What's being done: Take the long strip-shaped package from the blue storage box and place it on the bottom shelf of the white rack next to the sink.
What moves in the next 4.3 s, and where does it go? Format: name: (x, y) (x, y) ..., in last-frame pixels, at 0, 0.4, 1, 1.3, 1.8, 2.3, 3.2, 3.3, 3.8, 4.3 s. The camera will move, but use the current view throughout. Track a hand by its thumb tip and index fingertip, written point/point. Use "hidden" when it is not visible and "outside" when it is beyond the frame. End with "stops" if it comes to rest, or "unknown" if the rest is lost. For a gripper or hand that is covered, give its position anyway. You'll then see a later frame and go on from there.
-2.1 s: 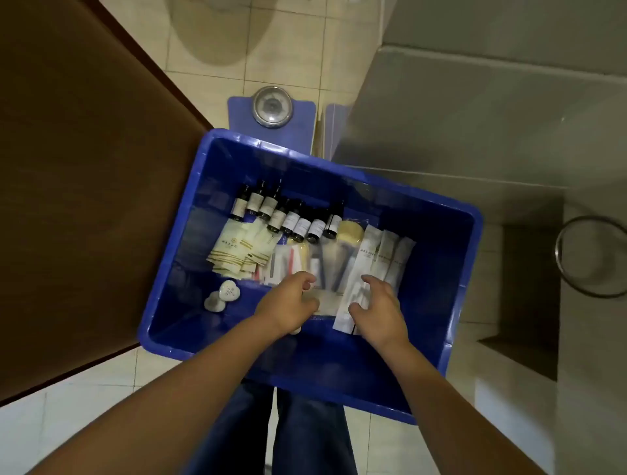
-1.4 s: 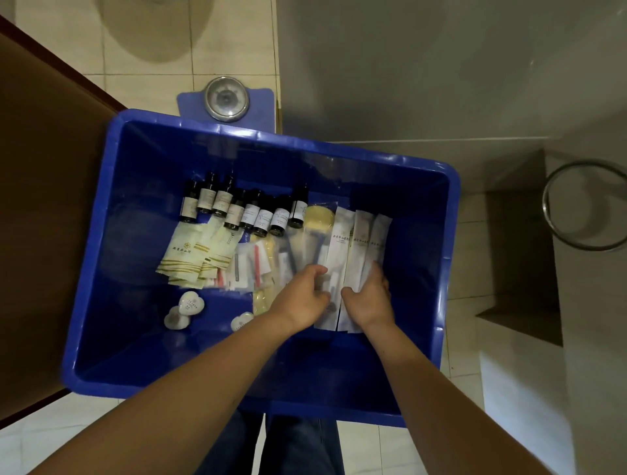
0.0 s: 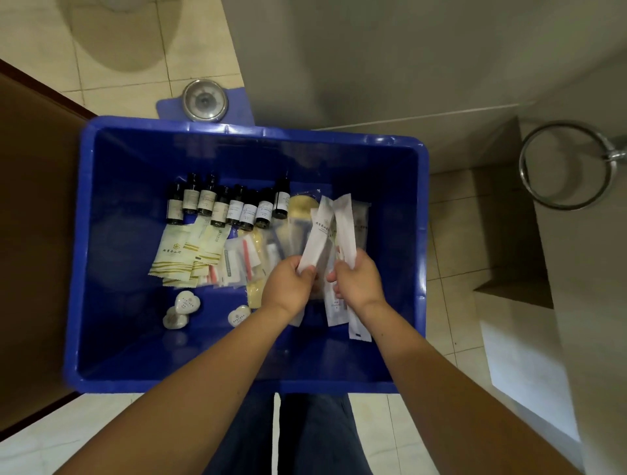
long white sealed packet: (311, 259) (297, 251) (502, 392) outside outside outside outside outside outside outside
long white sealed packet: (350, 266) (361, 286) outside outside outside outside outside outside outside outside
left hand: (309, 264)/(313, 267) (291, 267)/(300, 257) (494, 397)/(495, 361) outside outside outside outside outside outside outside
right hand: (341, 265)/(335, 260) (344, 257)/(332, 266) outside/(567, 444) outside outside outside outside outside outside outside

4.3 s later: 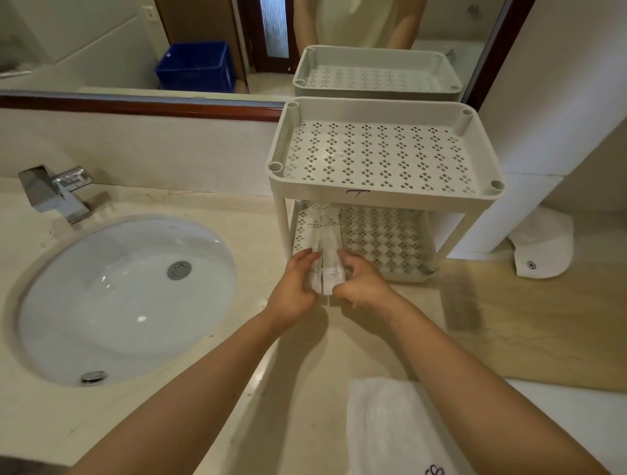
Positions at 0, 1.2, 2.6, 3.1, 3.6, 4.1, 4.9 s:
long white sealed packet: (313, 253) (295, 246) hidden hidden hidden hidden hidden
long white sealed packet: (332, 253) (316, 246) hidden hidden hidden hidden hidden
left hand: (304, 293)/(317, 255) (268, 344)/(275, 314) unknown
right hand: (333, 292)/(337, 249) (312, 332)/(309, 313) unknown

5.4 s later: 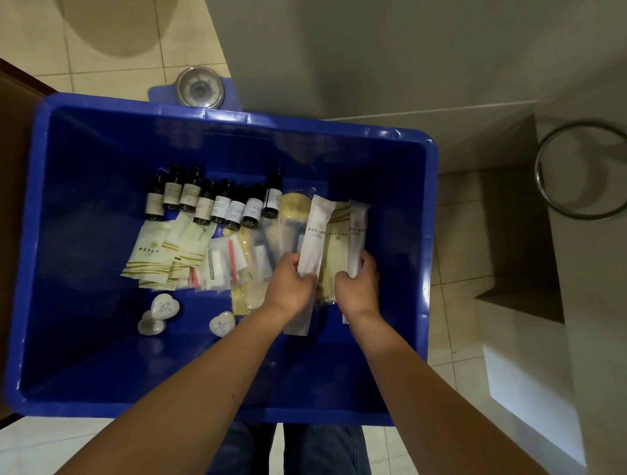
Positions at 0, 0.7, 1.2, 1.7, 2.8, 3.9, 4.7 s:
long white sealed packet: (310, 264) (311, 267) (302, 269) (313, 301) hidden hidden outside
long white sealed packet: (355, 260) (335, 268) (330, 288) (365, 332) outside hidden outside
left hand: (312, 270)/(307, 261) (308, 273)/(308, 260) (298, 277)/(299, 262) (306, 306)/(313, 277) unknown
right hand: (344, 275)/(359, 249) (325, 279)/(334, 260) (325, 287)/(325, 273) (354, 340)/(353, 311) unknown

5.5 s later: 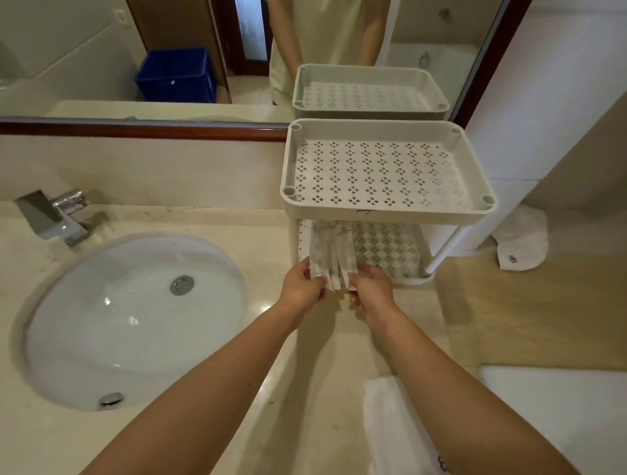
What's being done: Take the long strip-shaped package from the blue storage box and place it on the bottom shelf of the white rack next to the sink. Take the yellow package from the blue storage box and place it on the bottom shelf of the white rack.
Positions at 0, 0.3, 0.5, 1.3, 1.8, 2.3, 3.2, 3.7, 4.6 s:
left hand: (321, 282)/(324, 262) (313, 291)/(306, 258) (322, 295)/(319, 260) (273, 334)/(265, 306) outside outside unknown
right hand: (347, 280)/(345, 263) (354, 280)/(351, 270) (356, 273)/(352, 271) (305, 329)/(294, 294) outside/(92, 424) outside unknown

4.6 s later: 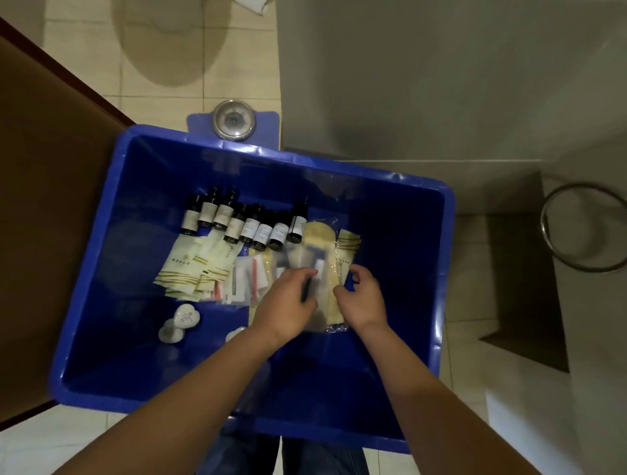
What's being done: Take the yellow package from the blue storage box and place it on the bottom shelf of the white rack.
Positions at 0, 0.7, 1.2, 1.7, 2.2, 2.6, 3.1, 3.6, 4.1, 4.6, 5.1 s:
yellow striped packet: (343, 268) (343, 268) (339, 264) (339, 279) (341, 282) (334, 296) (387, 327) outside hidden hidden hidden
yellow striped packet: (347, 270) (347, 270) (341, 265) (342, 281) (346, 286) (355, 308) (451, 382) outside hidden hidden hidden
left hand: (313, 296)/(314, 267) (317, 291)/(324, 263) (316, 289)/(323, 264) (316, 289)/(322, 265) (337, 279)/(331, 271) (333, 305)/(335, 284) (399, 333)/(391, 309) outside unknown
right hand: (338, 286)/(350, 264) (342, 271)/(351, 258) (336, 268)/(332, 269) (337, 269)/(330, 265) (350, 284)/(337, 263) (355, 310)/(338, 276) (473, 374)/(467, 338) outside unknown

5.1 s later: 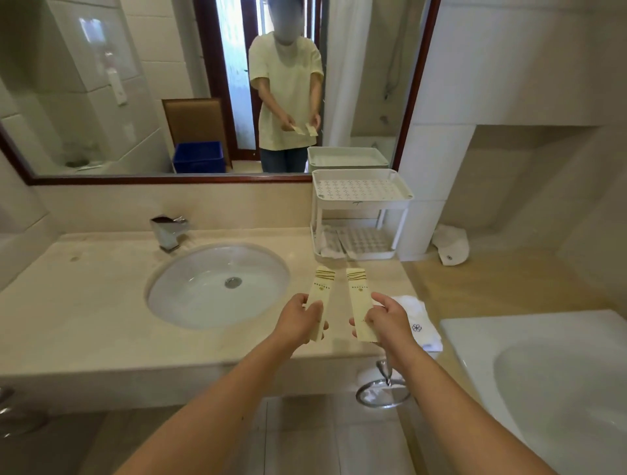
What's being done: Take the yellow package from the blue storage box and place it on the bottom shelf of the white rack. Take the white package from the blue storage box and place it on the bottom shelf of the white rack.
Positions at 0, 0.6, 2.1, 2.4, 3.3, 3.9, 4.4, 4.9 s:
yellow striped packet: (318, 303) (351, 249) (356, 239) (354, 240) (350, 242) (350, 242) hidden hidden
yellow striped packet: (362, 305) (377, 251) (363, 241) (362, 240) (358, 241) (358, 241) hidden hidden
left hand: (317, 303)/(317, 302) (345, 247)/(354, 245) (361, 254)/(367, 241) (353, 250)/(360, 243) (312, 262)/(309, 257) (192, 366)/(186, 357) outside outside
right hand: (369, 321)/(371, 296) (383, 256)/(380, 242) (372, 255)/(366, 245) (371, 255)/(364, 246) (328, 259)/(323, 255) (218, 336)/(207, 326) outside outside

